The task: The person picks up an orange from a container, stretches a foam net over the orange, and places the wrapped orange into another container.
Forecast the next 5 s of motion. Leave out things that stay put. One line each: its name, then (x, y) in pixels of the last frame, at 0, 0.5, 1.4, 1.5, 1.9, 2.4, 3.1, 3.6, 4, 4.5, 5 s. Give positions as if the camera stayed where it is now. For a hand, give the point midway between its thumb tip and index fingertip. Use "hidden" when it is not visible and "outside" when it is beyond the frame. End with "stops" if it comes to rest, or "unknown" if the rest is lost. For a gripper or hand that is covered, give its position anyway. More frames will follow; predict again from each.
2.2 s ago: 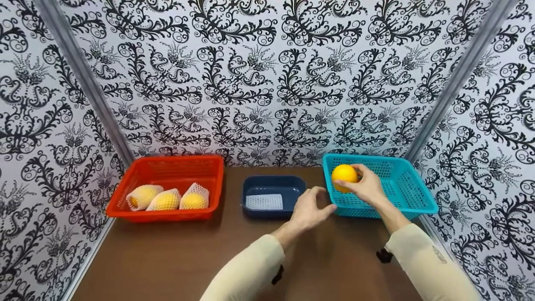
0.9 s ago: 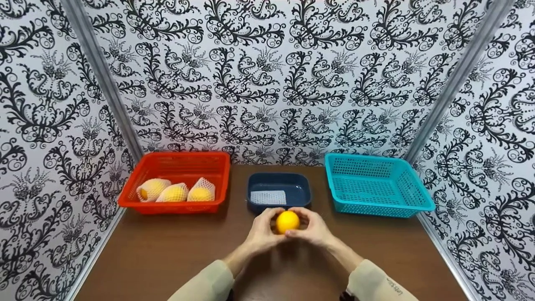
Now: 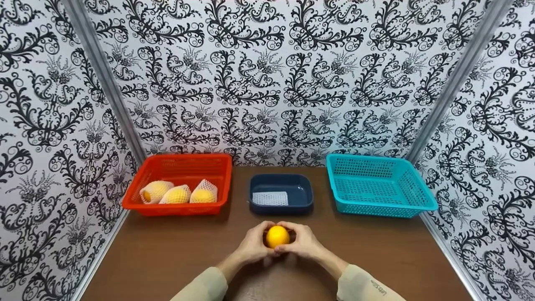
white foam net: (270, 198) (270, 198) (270, 198) (270, 198) (270, 198) (273, 198) (275, 199) (275, 190) (273, 184) (269, 187) (272, 189)
left hand: (282, 242) (277, 242) (268, 208) (267, 203) (266, 194) (267, 195) (268, 198) (268, 194) (266, 187) (263, 189) (266, 192)

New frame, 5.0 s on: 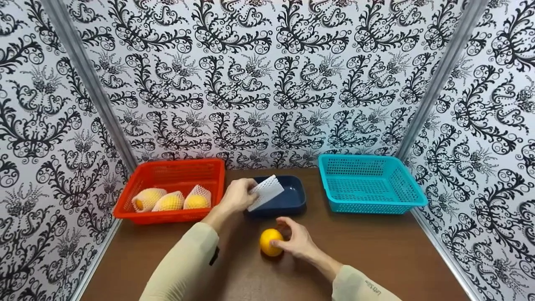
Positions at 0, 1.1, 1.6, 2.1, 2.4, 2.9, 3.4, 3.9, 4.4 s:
white foam net: (266, 191) (269, 215) (265, 216) (266, 219) (274, 215) (269, 226) (270, 234) stops
left hand: (259, 195) (267, 214) (260, 200) unknown
right hand: (275, 234) (281, 211) (280, 209) (278, 208) (279, 211) (277, 221) (280, 227) (284, 233) (285, 231)

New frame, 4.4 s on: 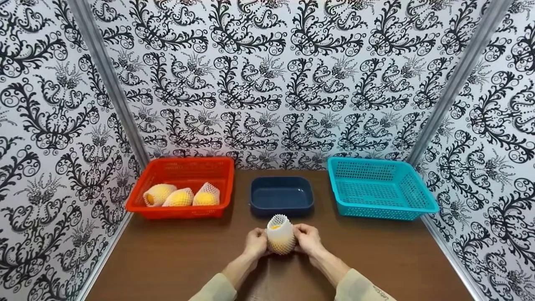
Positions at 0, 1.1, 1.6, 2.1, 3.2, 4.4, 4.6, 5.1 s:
orange: (281, 238) (271, 229) (268, 228) (273, 231) (281, 223) (271, 221) (267, 219) (242, 198)
white foam net: (281, 235) (272, 229) (268, 228) (273, 231) (280, 223) (271, 220) (267, 219) (242, 197)
left hand: (271, 236) (274, 225) unknown
right hand: (292, 232) (288, 229) (283, 223) (275, 230) (285, 223) (283, 224) (281, 224) (267, 228)

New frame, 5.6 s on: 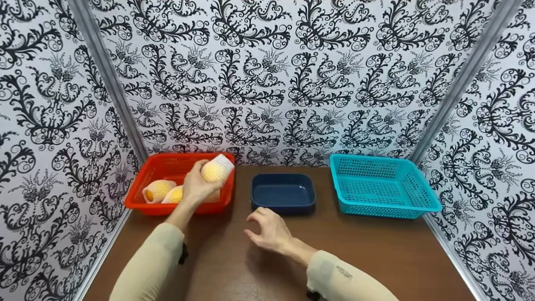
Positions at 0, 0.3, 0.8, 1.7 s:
orange: (214, 171) (207, 168) (202, 166) (203, 178)
white foam net: (216, 170) (208, 166) (204, 165) (206, 177)
left hand: (216, 175) (207, 170) (200, 168) (201, 179)
right hand: (248, 229) (237, 225) (226, 216) (225, 215)

